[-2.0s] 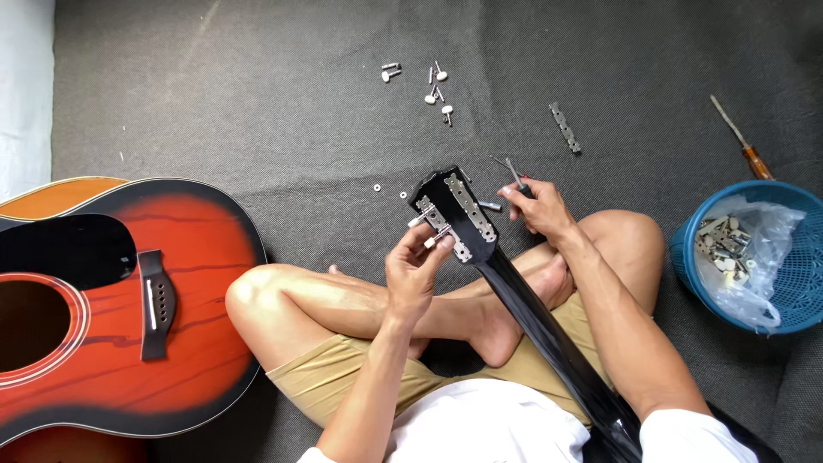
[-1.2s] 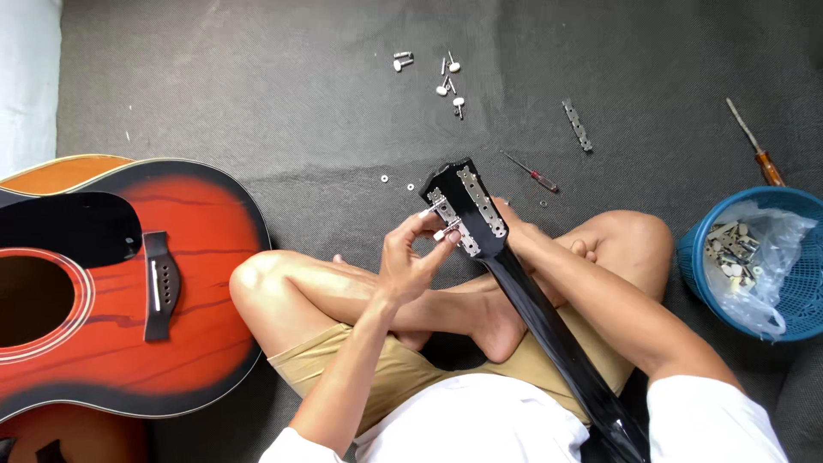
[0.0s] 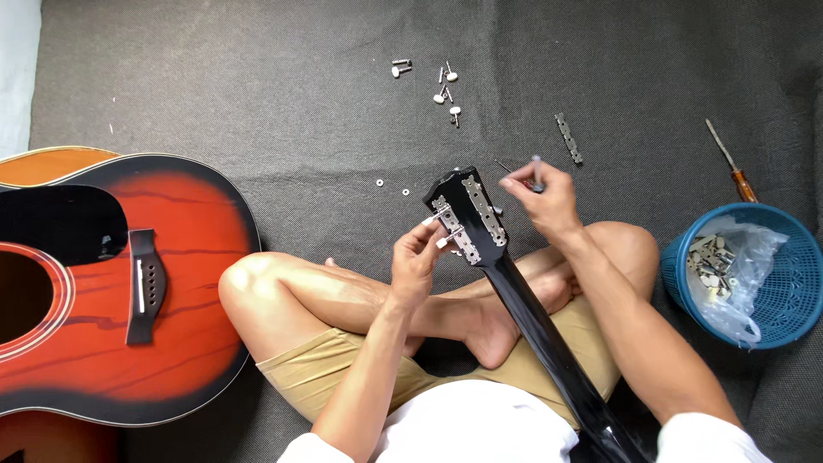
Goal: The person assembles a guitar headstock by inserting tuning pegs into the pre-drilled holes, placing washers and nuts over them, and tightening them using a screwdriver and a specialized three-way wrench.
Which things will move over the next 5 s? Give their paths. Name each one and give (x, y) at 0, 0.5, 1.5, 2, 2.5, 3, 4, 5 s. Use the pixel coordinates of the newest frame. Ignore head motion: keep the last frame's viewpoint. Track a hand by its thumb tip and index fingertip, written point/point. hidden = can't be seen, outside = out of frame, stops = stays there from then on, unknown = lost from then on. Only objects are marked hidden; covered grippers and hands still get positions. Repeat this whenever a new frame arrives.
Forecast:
black guitar neck with headstock: (527, 313) (530, 318) (541, 356) stops
black-handled screwdriver: (538, 176) (550, 256) (476, 288) (489, 271) (487, 270) stops
left hand: (444, 230)/(449, 220) (455, 227)/(461, 217) (452, 227)/(457, 218) (451, 227)/(454, 221) (452, 227)/(455, 221) (450, 227)/(451, 226) (448, 250)/(450, 233) (452, 247)/(452, 231)
right hand: (505, 182)/(508, 180) (497, 236)/(502, 235) (463, 249)/(457, 249) (462, 242)/(464, 240) stops

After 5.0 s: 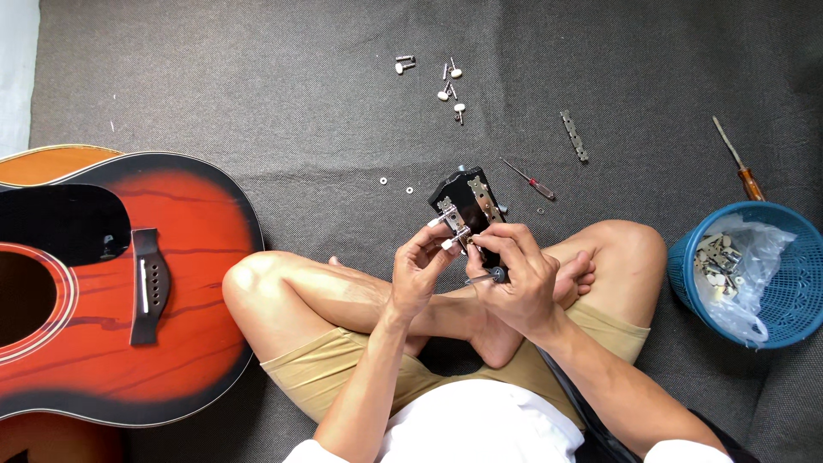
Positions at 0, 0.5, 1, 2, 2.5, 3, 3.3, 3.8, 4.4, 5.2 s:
right hand: (471, 244)/(473, 242) (467, 243)/(472, 242) (469, 240)/(469, 240) (470, 240)/(470, 240) (471, 239)/(469, 239) (470, 239)/(473, 235) (471, 241)/(472, 239) (472, 240)/(467, 239) (466, 241)/(474, 240) (473, 241)/(493, 224)

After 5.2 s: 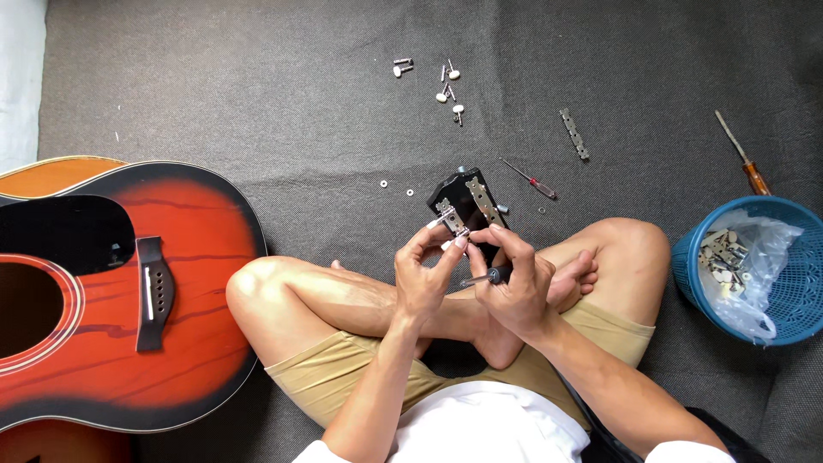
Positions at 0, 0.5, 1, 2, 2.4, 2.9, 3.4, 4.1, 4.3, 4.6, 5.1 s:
black guitar neck with headstock: (558, 373) (558, 376) (554, 363) (560, 370) (560, 369) (552, 352) (549, 346) (533, 318) stops
black-handled screwdriver: (487, 277) (486, 276) (484, 281) (490, 275) (484, 277) (490, 289) (508, 272) hidden hidden hidden hidden
right hand: (470, 242)/(489, 225) (467, 242)/(493, 222) (472, 245)/(467, 245) (471, 242)/(474, 235) (476, 245)/(469, 247) (484, 259)/(468, 245) (482, 248)/(467, 237) (470, 212)/(469, 213) (471, 205)/(471, 204) (468, 195)/(469, 191) (486, 193)/(487, 186)

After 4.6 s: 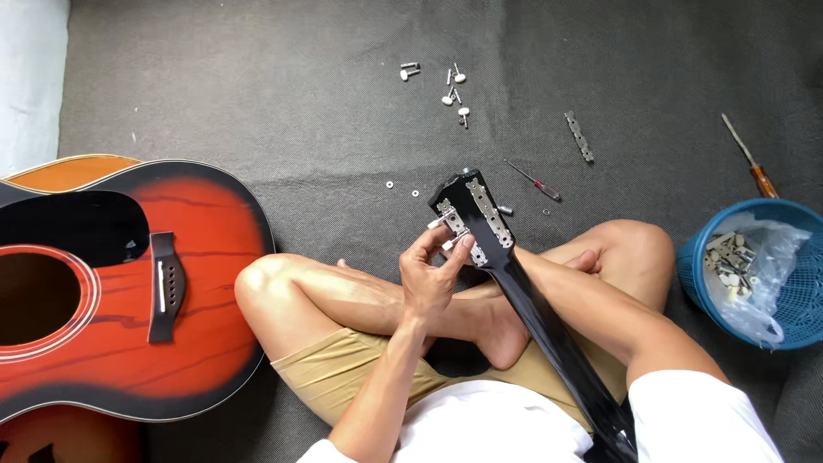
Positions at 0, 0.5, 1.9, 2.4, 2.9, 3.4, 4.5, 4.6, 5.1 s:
black guitar neck with headstock: (538, 318) (541, 318) (544, 340) (545, 340) (543, 338) (543, 338) (549, 320) (548, 319) (567, 363)
black-handled screwdriver: hidden hidden (495, 270) (498, 270) (503, 263) (504, 258) (550, 191) stops
right hand: (477, 198)/(477, 194) (494, 196)/(495, 189) (475, 246)/(467, 246) (477, 247)/(471, 245) (477, 241)/(471, 241) (480, 241)/(476, 240) (549, 175)/(550, 169) (536, 195)/(537, 198) (484, 251)/(486, 247)

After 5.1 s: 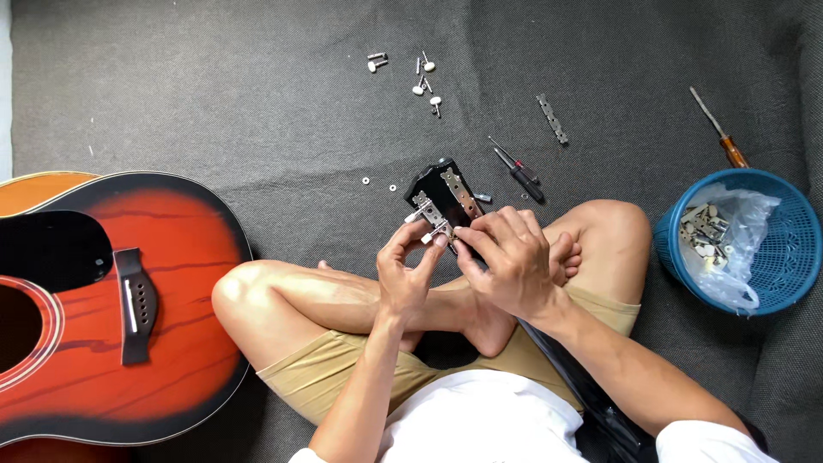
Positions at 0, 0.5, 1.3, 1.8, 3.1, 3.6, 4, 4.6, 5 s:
right hand: (455, 240)/(457, 236) (461, 228)/(459, 228) (450, 232)/(454, 230) (443, 233)/(450, 231) (445, 233)/(449, 230) (445, 233)/(449, 230) (448, 233)/(448, 228) (452, 232)/(446, 227) (451, 234)/(441, 231)

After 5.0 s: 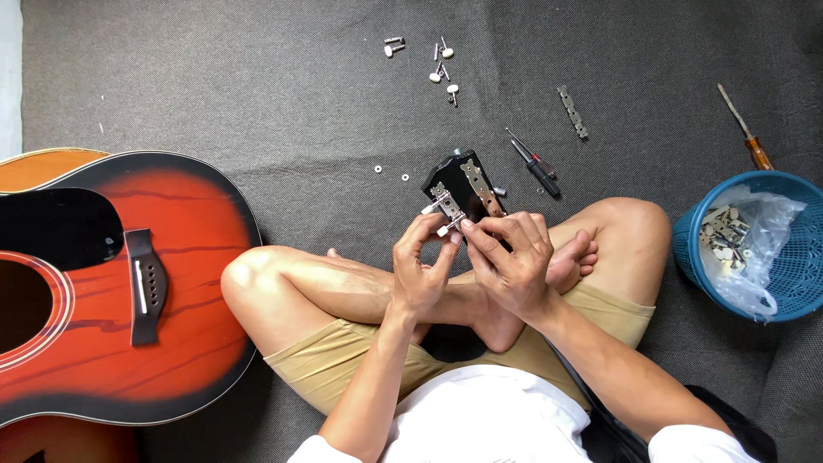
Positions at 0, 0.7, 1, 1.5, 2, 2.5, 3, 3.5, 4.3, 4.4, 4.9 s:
black guitar neck with headstock: (553, 347) (559, 357) (559, 357) (560, 359) (559, 359) (546, 323) (542, 322) (537, 309) stops
right hand: (470, 228)/(461, 225) (466, 226)/(482, 224) (466, 228)/(482, 228) (466, 228)/(483, 226) (464, 231)/(478, 225) (472, 231)/(475, 212) (474, 221)/(519, 175) (466, 227)/(493, 167) (464, 227)/(472, 163) (460, 230)/(466, 163) (469, 227)/(477, 160)

